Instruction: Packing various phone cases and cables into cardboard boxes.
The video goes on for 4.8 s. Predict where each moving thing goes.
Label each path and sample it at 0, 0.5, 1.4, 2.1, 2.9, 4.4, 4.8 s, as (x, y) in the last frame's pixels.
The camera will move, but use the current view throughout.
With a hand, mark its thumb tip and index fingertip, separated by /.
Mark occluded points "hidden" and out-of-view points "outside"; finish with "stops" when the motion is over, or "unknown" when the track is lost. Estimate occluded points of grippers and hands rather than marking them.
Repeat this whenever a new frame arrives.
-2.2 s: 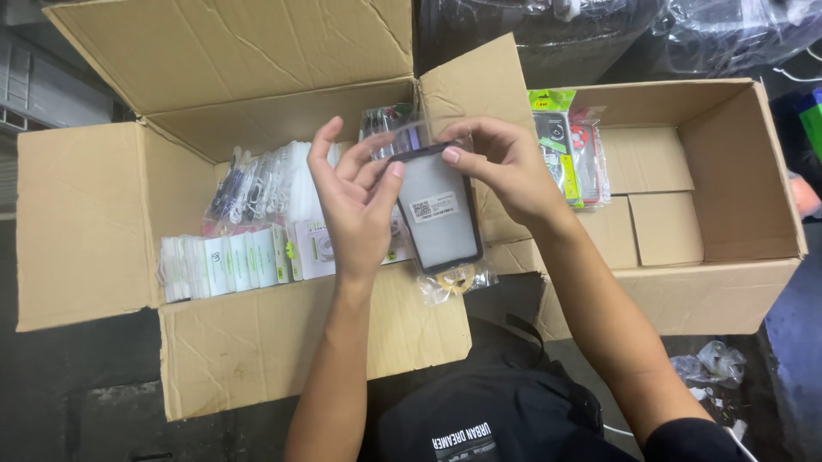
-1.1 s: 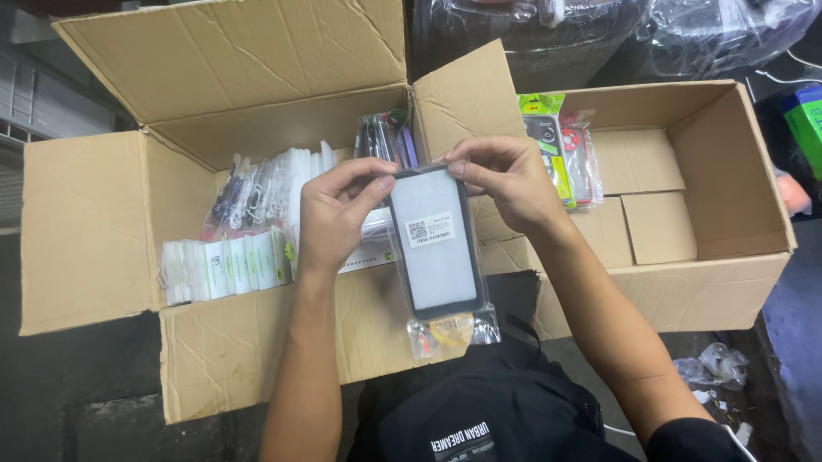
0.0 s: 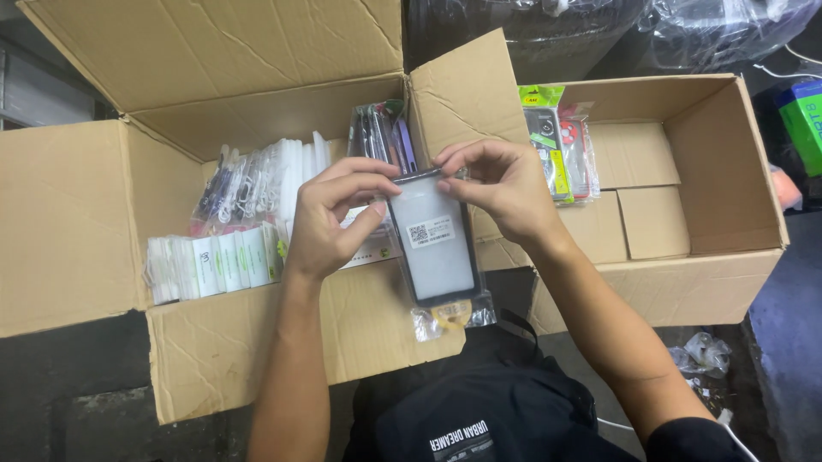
bagged black phone case with pink bows: (435, 241) (423, 229) (351, 210) (346, 217) (504, 167) (615, 122) (611, 131)
left hand: (380, 201)/(393, 190) (387, 182)/(363, 162) (321, 169)/(318, 148) (309, 169)/(318, 151) (484, 171)/(477, 146) (599, 155)/(579, 137) (590, 168)/(577, 142)
right hand: (445, 188)/(448, 172) (439, 183)/(442, 168) (360, 167)/(362, 140) (366, 175)/(363, 150) (538, 132)/(537, 97) (639, 181)/(640, 148) (614, 161)/(615, 133)

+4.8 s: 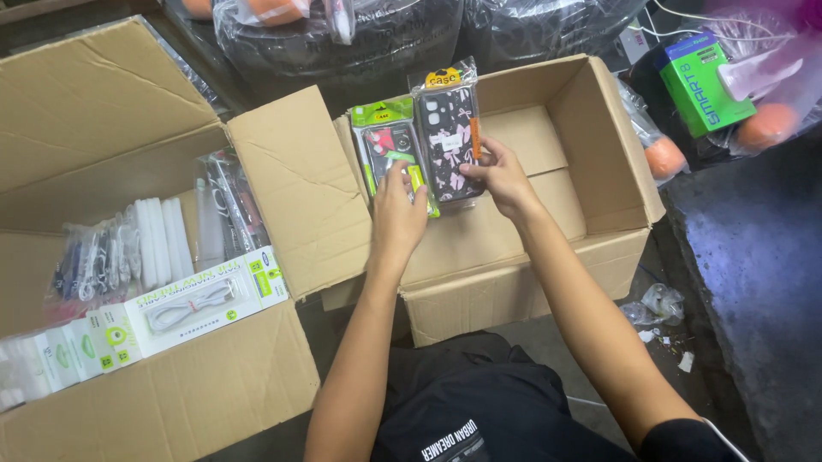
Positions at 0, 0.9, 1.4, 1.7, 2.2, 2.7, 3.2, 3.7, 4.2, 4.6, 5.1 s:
bagged black phone case with pink bows: (451, 141) (436, 150) (437, 149) (439, 147) (445, 158) stops
plain black phone case: hidden hidden hidden hidden hidden hidden hidden hidden (219, 232) (212, 238) (106, 210)
left hand: (423, 188)/(407, 163) (419, 194)/(407, 175) (421, 194)/(410, 175) (424, 190)/(413, 171) (324, 162)/(330, 141) (129, 209)/(154, 197) (210, 225)/(206, 217) (242, 214)/(234, 220) (236, 219)/(233, 222) (205, 213)/(203, 206) (74, 215)/(77, 204)
right hand: (461, 170)/(461, 140) (442, 177)/(454, 136) (436, 182)/(457, 147) (439, 183)/(466, 141) (378, 157)/(369, 139) (208, 235)/(201, 219) (212, 230)/(206, 220) (213, 229)/(208, 218) (213, 233)/(208, 224) (217, 232)/(212, 223) (180, 218)/(188, 200)

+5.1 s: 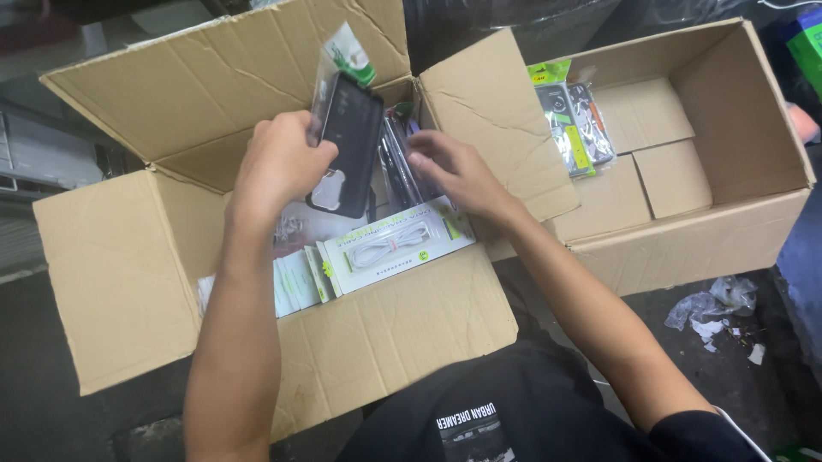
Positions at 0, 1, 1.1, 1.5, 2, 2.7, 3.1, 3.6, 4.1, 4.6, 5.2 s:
plain black phone case: (345, 146) (430, 157) (431, 163) (436, 163) (436, 166) (432, 171) (451, 165) (456, 162) (472, 150) (444, 180) (428, 187)
clear plastic bag with green header: (345, 115) (424, 137) (428, 143) (432, 142) (433, 146) (430, 150) (436, 141) (448, 141) (462, 125) (430, 157) (417, 158)
white foam insert: hidden hidden hidden hidden hidden (329, 154) (423, 165) (458, 161) (476, 148) (447, 180) (429, 188)
left hand: (325, 148)/(317, 140) (337, 165)/(341, 157) (326, 174)/(340, 168) (353, 184)/(363, 161) (358, 167)/(362, 167) (295, 174)/(289, 155) (408, 210)/(387, 184) (445, 209)/(428, 189) (463, 208)/(441, 183) (427, 180)/(403, 159) (396, 152)/(396, 138)
right hand: (413, 158)/(408, 145) (451, 153)/(449, 151) (454, 159)/(451, 158) (458, 161)/(460, 158) (456, 164)/(461, 159) (453, 168)/(456, 164) (462, 170)/(464, 160) (467, 173)/(468, 158) (485, 161)/(482, 142) (463, 195)/(457, 168) (451, 202)/(445, 173)

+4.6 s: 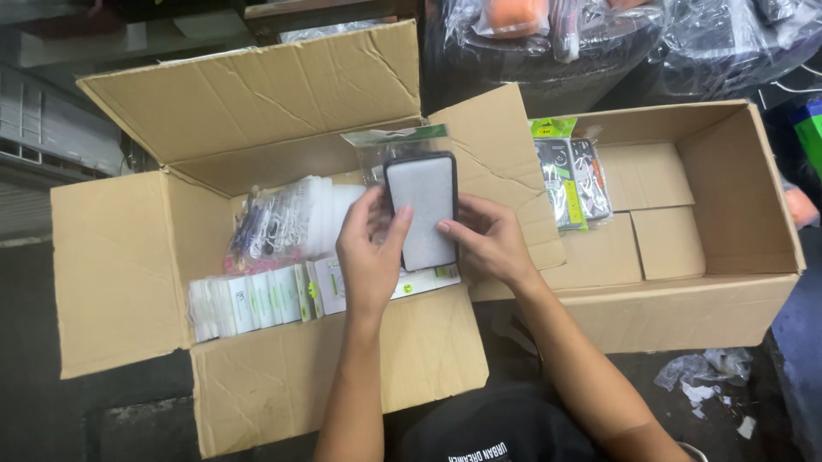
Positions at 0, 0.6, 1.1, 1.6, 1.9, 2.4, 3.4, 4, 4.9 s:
plain black phone case: (423, 210) (405, 215) (411, 210) (444, 233) (448, 233) (447, 266) stops
clear plastic bag with green header: (414, 186) (401, 185) (449, 162) (479, 185) (472, 197) (448, 212) (453, 195) (444, 203) (469, 186)
white foam insert: (423, 212) (398, 220) (404, 215) (441, 236) (448, 236) (359, 216) stops
left hand: (406, 209)/(387, 186) (378, 179)/(382, 165) (398, 209)/(392, 189) (429, 232)/(413, 205) (436, 232)/(416, 204) (428, 241)/(399, 207) (426, 231)/(428, 224) (419, 233)/(425, 230) (399, 229)/(404, 229)
right hand: (443, 225)/(442, 198) (429, 231)/(428, 202) (475, 213)/(476, 203) (516, 194)/(517, 188) (516, 191)/(515, 191) (469, 215)/(484, 197) (487, 211)/(458, 203) (481, 210)/(459, 203) (525, 206)/(505, 234)

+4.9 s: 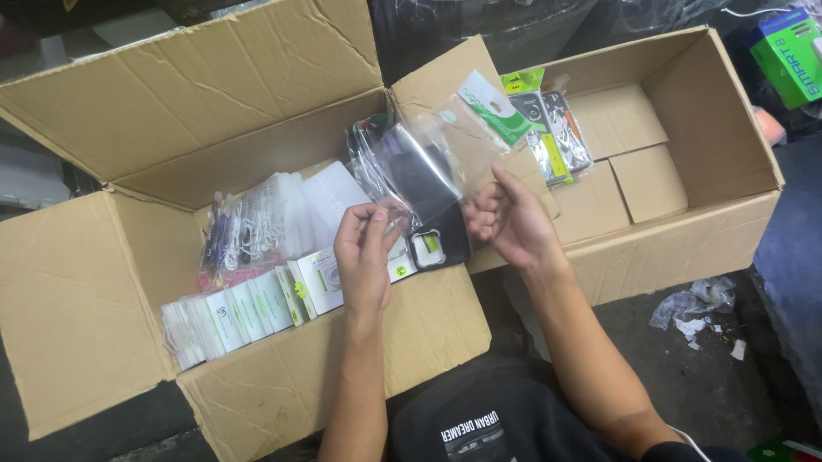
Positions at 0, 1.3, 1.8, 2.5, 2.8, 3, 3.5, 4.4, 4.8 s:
plain black phone case: (426, 205) (426, 205) (426, 205) (413, 200) (346, 160) (350, 161) (379, 166) stops
clear plastic bag with green header: (443, 157) (415, 207) (483, 196) (481, 188) (475, 191) (473, 188) (470, 181) (450, 180) (432, 186)
white foam insert: (337, 195) (337, 195) (429, 189) (412, 200) (344, 159) (348, 159) (380, 168) stops
left hand: (379, 214)/(384, 213) (357, 212)/(372, 205) (376, 213)/(378, 202) (400, 201)/(368, 173) (326, 156)/(321, 147) (336, 162)/(320, 154) (375, 189)/(353, 183) (399, 190)/(402, 190) (355, 190)/(361, 190)
right hand: (503, 169)/(488, 201) (406, 265)/(376, 213) (462, 240)/(459, 196) (444, 249)/(427, 180) (439, 239)/(424, 154) (433, 233)/(422, 147) (429, 222)/(429, 148) (427, 237)/(421, 119) (427, 227)/(403, 132)

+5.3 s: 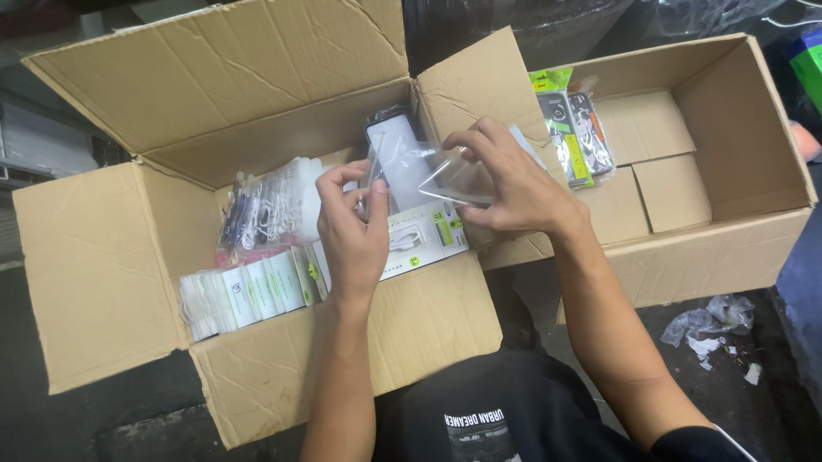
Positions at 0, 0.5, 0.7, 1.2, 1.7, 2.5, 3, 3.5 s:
clear plastic bag with green header: (443, 173) (455, 170) (451, 169) (439, 172) (450, 190) (478, 198) (483, 202) (494, 203)
left hand: (378, 183)/(359, 174) (395, 196)/(391, 187) (408, 197)/(399, 188) (393, 188)/(386, 180) (367, 185)/(373, 185) (401, 188)/(389, 179) (417, 179)/(413, 168) (434, 178)/(433, 174)
right hand: (467, 210)/(445, 149) (476, 207)/(463, 132) (474, 210)/(460, 132) (431, 240)/(425, 132) (452, 189)/(462, 189) (470, 195)/(477, 182) (480, 208)/(483, 198) (515, 205)/(517, 197)

